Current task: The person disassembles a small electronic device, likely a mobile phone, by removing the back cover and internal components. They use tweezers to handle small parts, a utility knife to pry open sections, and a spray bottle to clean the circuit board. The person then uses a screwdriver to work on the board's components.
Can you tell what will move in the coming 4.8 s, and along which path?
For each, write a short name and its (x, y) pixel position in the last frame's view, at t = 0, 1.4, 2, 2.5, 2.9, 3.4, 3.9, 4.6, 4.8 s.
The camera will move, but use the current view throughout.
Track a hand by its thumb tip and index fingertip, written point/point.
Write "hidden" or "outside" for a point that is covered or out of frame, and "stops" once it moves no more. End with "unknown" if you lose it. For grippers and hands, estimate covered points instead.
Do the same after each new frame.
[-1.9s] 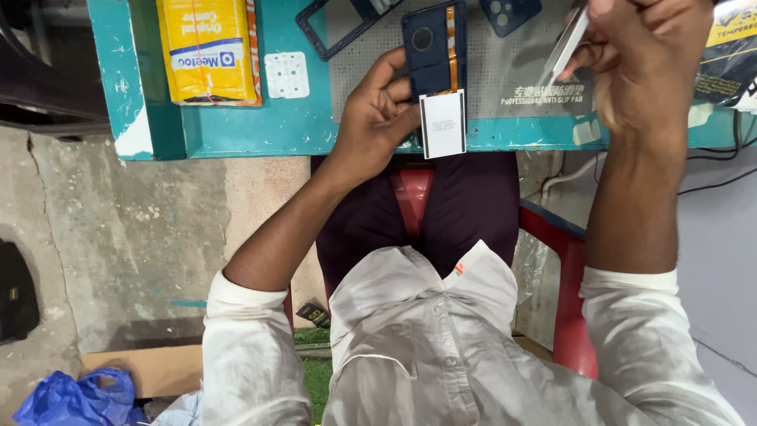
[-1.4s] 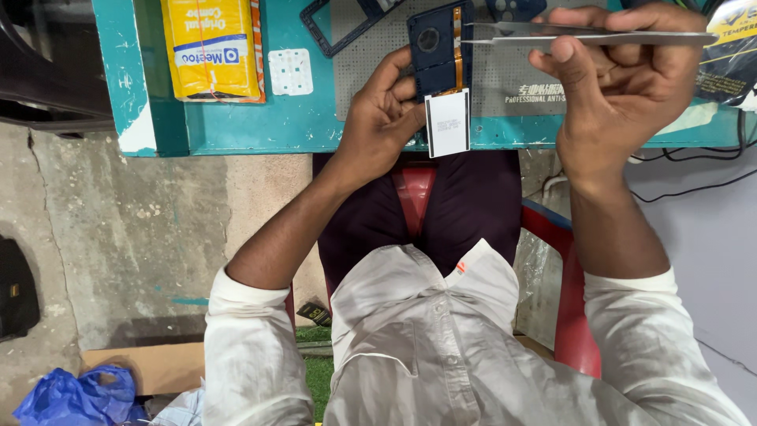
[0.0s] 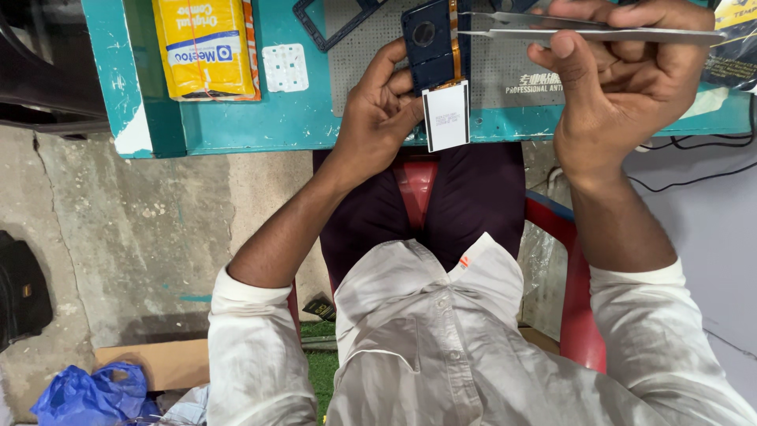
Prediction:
dark blue phone inner housing: (436, 59) (439, 64) (446, 69) (446, 68) (456, 72) (476, 98) (478, 124) (473, 109) (436, 69)
LCD screen with attached circuit board: (446, 115) (446, 116) (446, 120) (447, 119) (455, 120) (466, 130) (464, 133) (461, 137) (450, 117)
metal tweezers: (589, 31) (559, 17) (543, 28) (543, 88) (527, 110) (547, 109) (566, 137) (555, 111) (629, 6)
left hand: (429, 99)/(421, 36) (425, 102)/(419, 37) (429, 105)/(425, 44) (429, 105)/(422, 43) (437, 110)/(433, 50) (440, 124)/(449, 92) (453, 138)/(463, 119) (438, 127)/(454, 99) (422, 114)/(405, 56)
right hand: (565, 32)/(623, 13) (596, 14)/(585, 27) (570, 19)/(559, 22) (512, 67)/(515, 51) (487, 76)/(503, 35) (496, 80)/(515, 70) (504, 111)/(521, 95) (506, 92)/(519, 84) (574, 40)/(559, 42)

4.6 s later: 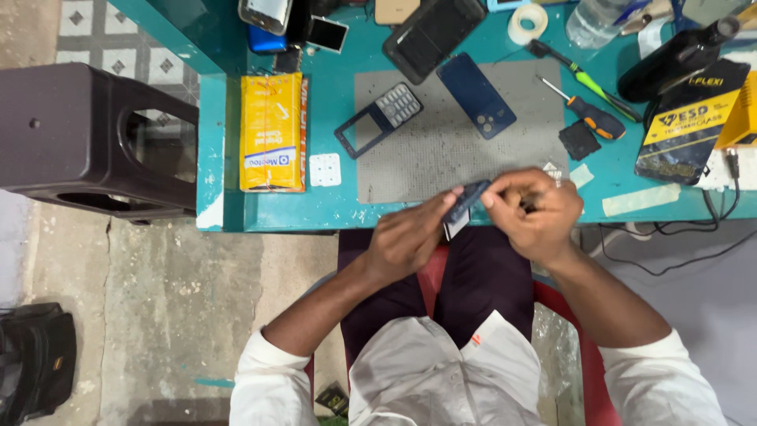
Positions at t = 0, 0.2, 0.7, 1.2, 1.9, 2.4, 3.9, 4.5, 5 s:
dark blue phone inner housing: (465, 202) (438, 175) (428, 169) (419, 168) (424, 171) (425, 172) stops
LCD screen with attached circuit board: (457, 222) (450, 208) (438, 205) (433, 206) stops
metal tweezers: (526, 205) (562, 138) (527, 155) (522, 156) (522, 162) (523, 165) (511, 168) (539, 164) (523, 167)
left hand: (439, 215)/(448, 194) (428, 206)/(414, 166) (422, 201)/(408, 157) (416, 199)/(403, 158) (419, 202)/(407, 161) (420, 202)/(408, 160) (420, 209)/(441, 176) (426, 212)/(435, 172) (417, 214)/(435, 172)
right hand: (489, 191)/(498, 185) (531, 157)/(522, 158) (550, 148)/(514, 150) (522, 156)/(523, 149) (524, 166)/(533, 160) (523, 167)/(529, 161) (505, 170)/(506, 163) (540, 165)/(537, 159) (517, 172)/(517, 165)

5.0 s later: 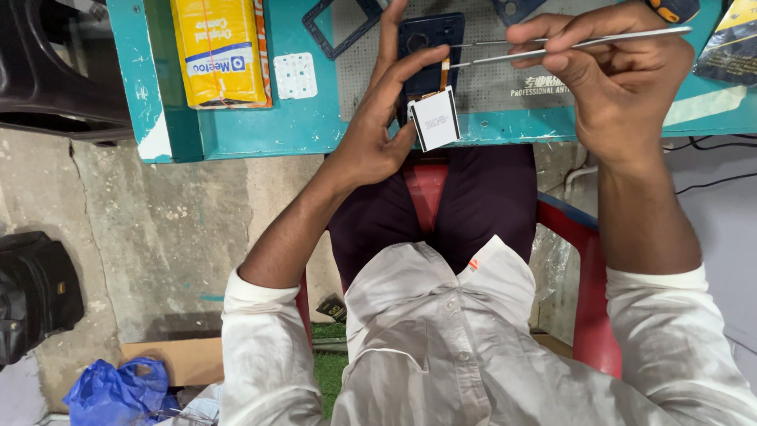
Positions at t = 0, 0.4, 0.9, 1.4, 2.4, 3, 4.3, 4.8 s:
dark blue phone inner housing: (429, 71) (429, 68) (432, 73) (432, 72) (422, 55) (409, 45) (445, 49) (438, 68)
LCD screen with attached circuit board: (434, 118) (433, 117) (434, 121) (435, 120) (430, 106) (428, 95) (446, 96) (448, 110)
metal tweezers: (568, 45) (563, 48) (581, 40) (565, 51) hidden hidden outside outside
left hand: (415, 122)/(439, 62) (412, 123)/(437, 55) (413, 124)/(436, 58) (409, 125)/(433, 52) (423, 114)/(429, 46) (423, 110)/(418, 33) (440, 120)/(450, 73) (443, 131)/(439, 52)
right hand: (557, 54)/(558, 44) (553, 50)/(554, 46) (572, 40)/(571, 32) (560, 61)/(558, 55) outside/(656, 1) (598, 35)/(592, 6) (456, 84)/(481, 48) (464, 92)/(473, 84)

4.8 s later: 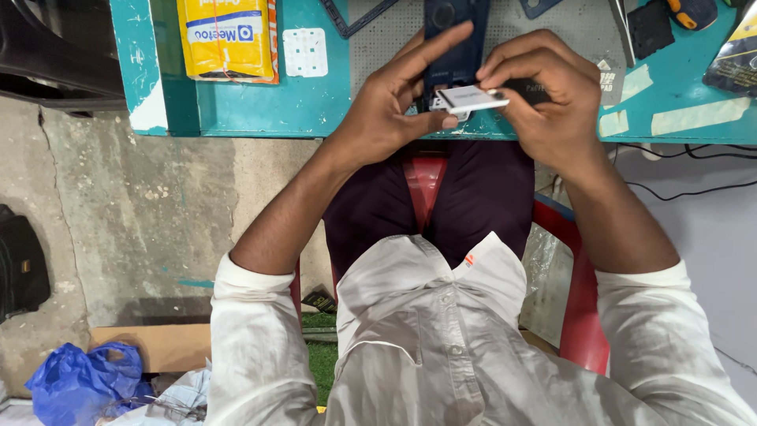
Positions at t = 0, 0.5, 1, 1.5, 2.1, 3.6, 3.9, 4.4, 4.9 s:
dark blue phone inner housing: (453, 57) (429, 33) outside outside outside stops
LCD screen with attached circuit board: (464, 102) (570, 5) (574, 40) (591, 42) (594, 51) (610, 39) (604, 44) (607, 49) (601, 49)
left hand: (455, 123)/(459, 40) (418, 58)/outside outside outside (594, 280)/(603, 273) unknown
right hand: (482, 84)/(492, 76) outside (603, 20)/(617, 15) (618, 23)/(625, 15) (621, 32)/(627, 24) (640, 15)/outside (632, 25)/(639, 9) (632, 29)/(637, 13) (627, 27)/(632, 12)

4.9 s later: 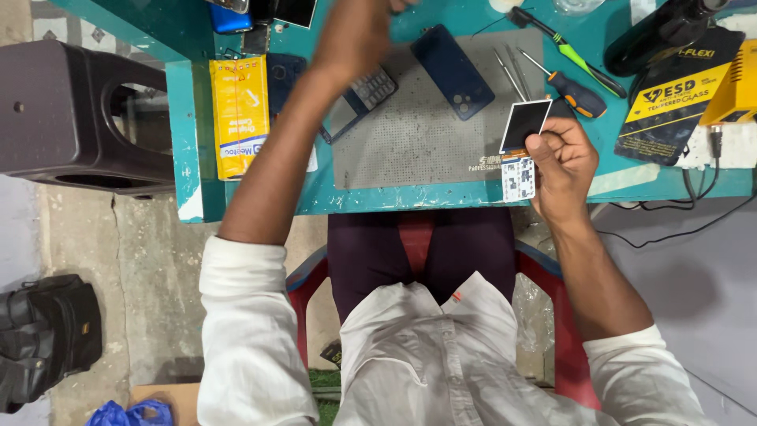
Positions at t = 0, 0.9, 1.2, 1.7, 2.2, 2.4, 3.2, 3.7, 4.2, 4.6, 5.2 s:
LCD screen with attached circuit board: (519, 153) (501, 68) (503, 24) (533, 37) (587, 84) (602, 81) (481, 131) (517, 120) (528, 116) (543, 115) (540, 123)
phone front cover with keypad: (358, 102) (358, 102) (358, 102) (358, 102) (358, 102) (358, 102) (358, 102) (358, 102) (358, 102) (358, 102) (329, 76)
blue phone back cover: (452, 72) (452, 72) (452, 72) (452, 72) (452, 72) (452, 72) (452, 72) (452, 72) (473, 69) (465, 111) (358, 92)
right hand: (533, 138)/(537, 127) (512, 52)/(517, 35) (506, 1)/outside (526, 9)/(509, 2) (587, 57)/(578, 38) (601, 60)/(593, 45) (491, 118)/(496, 102) (529, 109)/(538, 96) (544, 105)/(549, 95) (562, 103)/(566, 94) (559, 110)/(559, 106)

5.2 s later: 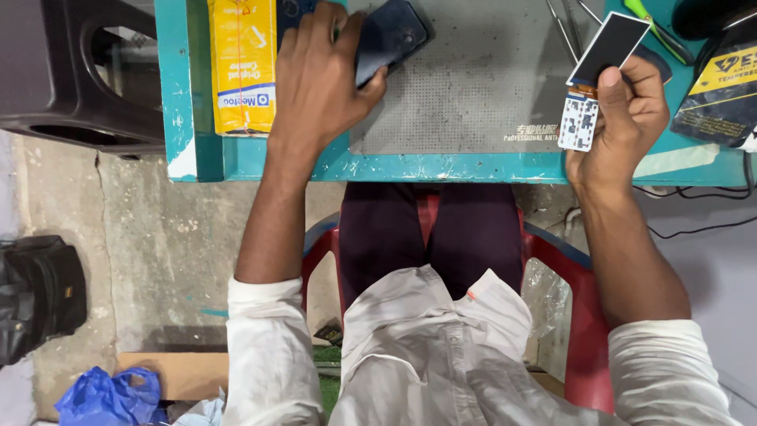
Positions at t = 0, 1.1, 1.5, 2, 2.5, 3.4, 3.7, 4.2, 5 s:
LCD screen with attached circuit board: (587, 88) (582, 87) (576, 89) (533, 90) (500, 85) (468, 85) (468, 84) (469, 83) (462, 99)
blue phone back cover: (376, 43) (297, 41) (237, 43) (261, 54) stops
left hand: (377, 75)/(357, 17) (313, 54)/(267, 14) (257, 47)/(203, 26) (385, 104)/(366, 55) (453, 128)/(449, 77) (431, 85)/(435, 76) (432, 87)/(436, 77) (436, 93)/(434, 73) (415, 106)/(434, 90)
right hand: (613, 72)/(612, 67) (607, 71)/(605, 75) (598, 77)/(599, 74) (547, 73)/(553, 58) (509, 81)/(520, 63) (492, 108)/(496, 70) (492, 104)/(501, 72) (499, 101)/(506, 70) (504, 96)/(514, 102)

